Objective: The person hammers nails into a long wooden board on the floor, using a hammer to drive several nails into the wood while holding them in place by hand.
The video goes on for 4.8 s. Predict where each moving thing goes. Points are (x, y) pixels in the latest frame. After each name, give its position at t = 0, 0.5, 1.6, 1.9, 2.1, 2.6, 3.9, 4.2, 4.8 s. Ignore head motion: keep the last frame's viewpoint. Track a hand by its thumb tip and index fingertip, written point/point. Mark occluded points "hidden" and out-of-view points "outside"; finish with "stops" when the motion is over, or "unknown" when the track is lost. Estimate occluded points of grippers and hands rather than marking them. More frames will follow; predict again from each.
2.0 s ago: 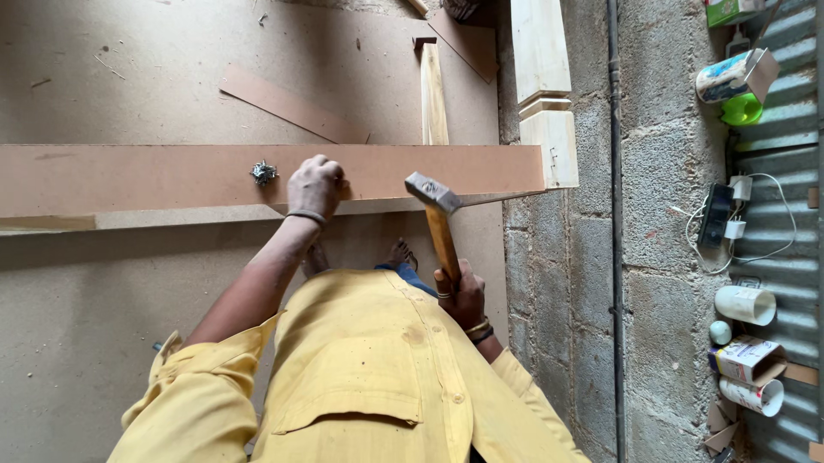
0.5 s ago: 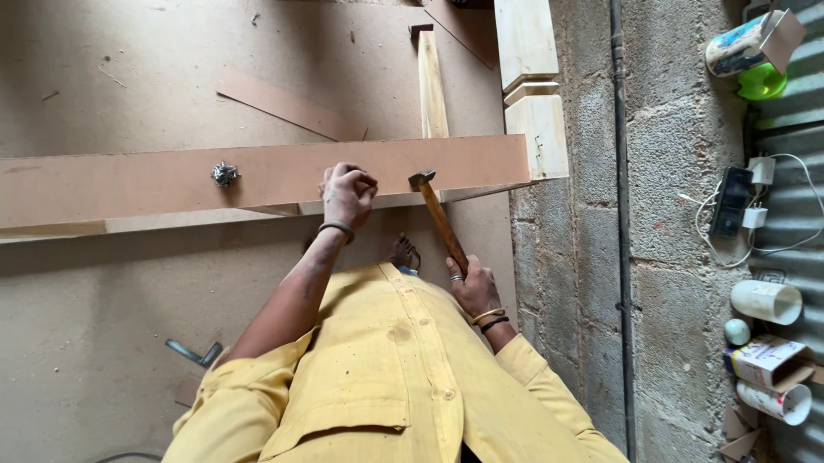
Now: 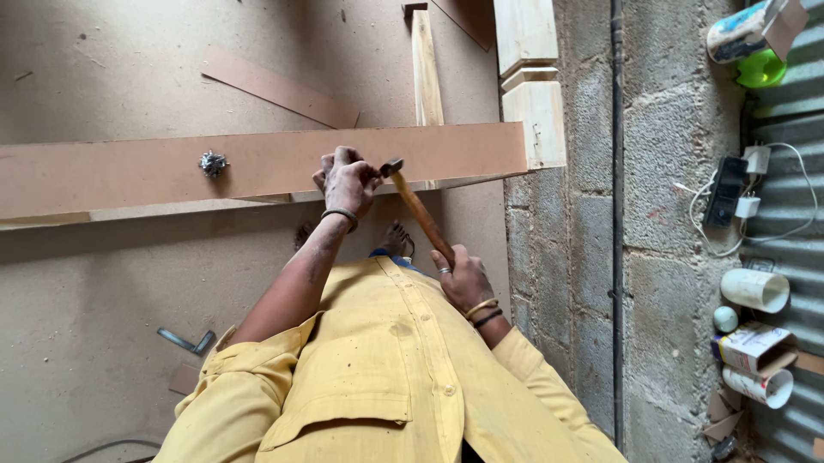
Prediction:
wooden-handled hammer: (420, 213) (416, 216) (417, 211) (395, 208) (370, 222) (378, 210) (466, 218) (470, 212) (457, 216)
clump of small nails: (211, 163) (204, 160) (271, 165) (287, 166) (288, 157) stops
left hand: (379, 183)/(375, 176) (223, 157)/(208, 151) (297, 157)/(276, 165) (282, 149)/(269, 157) (274, 145)/(267, 153) (287, 138)/(287, 136) (428, 177)/(431, 169) (429, 177)/(432, 171) (300, 151)/(291, 146)
right hand: (435, 255)/(447, 263) (432, 259)/(443, 259) (424, 250)/(437, 254) (410, 249)/(424, 253) (391, 252)/(406, 250) (399, 249)/(416, 245) (469, 256)/(477, 263) (473, 255)/(481, 262) (459, 249)/(469, 260)

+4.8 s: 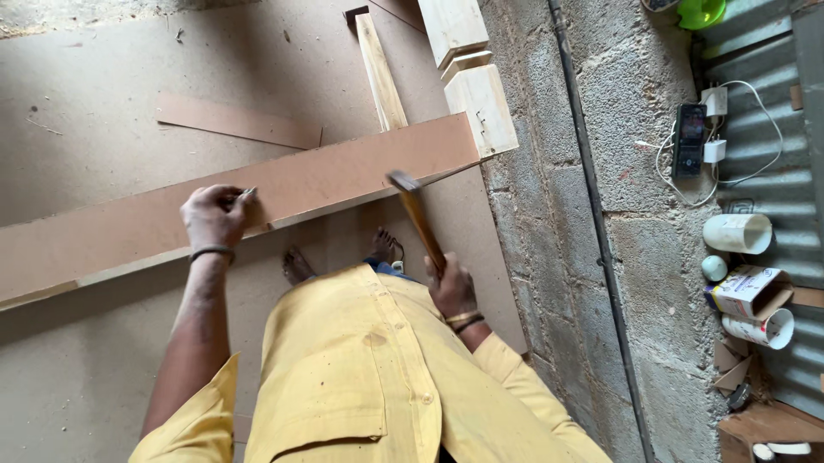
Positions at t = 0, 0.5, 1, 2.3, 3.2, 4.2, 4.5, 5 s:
wooden-handled hammer: (420, 224) (423, 215) (443, 214) (467, 203) (465, 210) (490, 212) (495, 206) (492, 196)
clump of small nails: (234, 199) (322, 179) (320, 179) (322, 165) (362, 155) (348, 145) stops
left hand: (246, 191)/(237, 188) (321, 176)/(314, 177) (300, 163)/(294, 164) (338, 165)/(334, 154) (363, 154)/(359, 147) (418, 145)/(422, 142) (446, 152)/(453, 150) (450, 157)/(453, 152)
right hand: (427, 258)/(441, 265) (432, 252)/(445, 259) (456, 248)/(470, 257) (476, 248)/(488, 256) (471, 243)/(480, 248) (496, 249)/(503, 259) (498, 243)/(503, 255) (495, 235)/(501, 247)

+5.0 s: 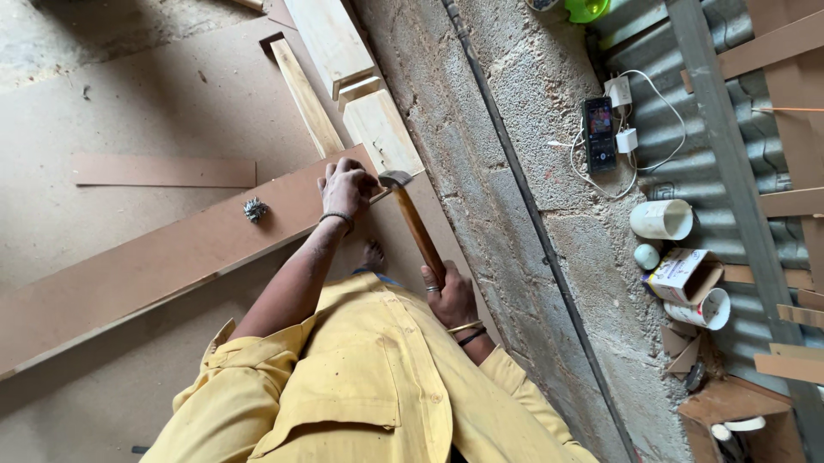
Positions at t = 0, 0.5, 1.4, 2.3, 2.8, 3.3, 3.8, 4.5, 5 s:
wooden-handled hammer: (416, 226) (417, 230) (407, 220) (399, 225) (403, 216) (387, 214) (374, 216) (387, 217) (395, 220)
clump of small nails: (255, 208) (255, 208) hidden (178, 254) (198, 263) (198, 263) (198, 263) (91, 322) (74, 338)
left hand: (371, 190)/(373, 184) (364, 204)/(356, 168) (245, 214)/(247, 214) (166, 246)/(166, 248) (288, 179)/(287, 175) (334, 178)/(332, 173) (263, 223)/(249, 207) (87, 325)/(87, 321) (68, 352)/(58, 351)
right hand: (423, 268)/(436, 275) (422, 266)/(436, 272) (416, 260)/(429, 266) (405, 262)/(423, 270) (411, 270)/(419, 264) (411, 262)/(427, 262) (401, 263)/(419, 267) (408, 263)/(426, 273) (410, 263)/(432, 268)

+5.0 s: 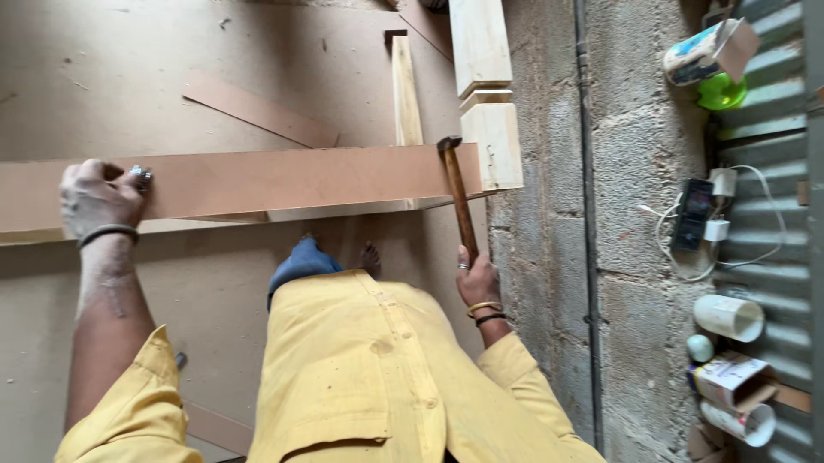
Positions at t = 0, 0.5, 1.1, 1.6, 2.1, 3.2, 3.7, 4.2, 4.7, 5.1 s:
wooden-handled hammer: (461, 206) (435, 208) (387, 209) (403, 221) (379, 200) (374, 198) (382, 199) (376, 202) (369, 207) (338, 204)
clump of small nails: (140, 176) (135, 172) (148, 169) (159, 167) (159, 167) (127, 178) stops
left hand: (126, 187)/(118, 182) (131, 171)/(124, 174) (174, 145)/(175, 144) (330, 143)/(330, 140) (341, 156)/(338, 151) (118, 176)/(115, 177) (123, 181)/(137, 170) (232, 163)/(230, 158) (294, 154)/(293, 150) (300, 158)/(300, 152)
right hand: (459, 248)/(472, 263) (431, 253)/(442, 268) (390, 259)/(406, 270) (404, 273)/(420, 288) (386, 255)/(400, 266) (382, 249)/(397, 262) (388, 249)/(403, 264) (378, 251)/(395, 262) (378, 256)/(396, 269) (354, 254)/(373, 264)

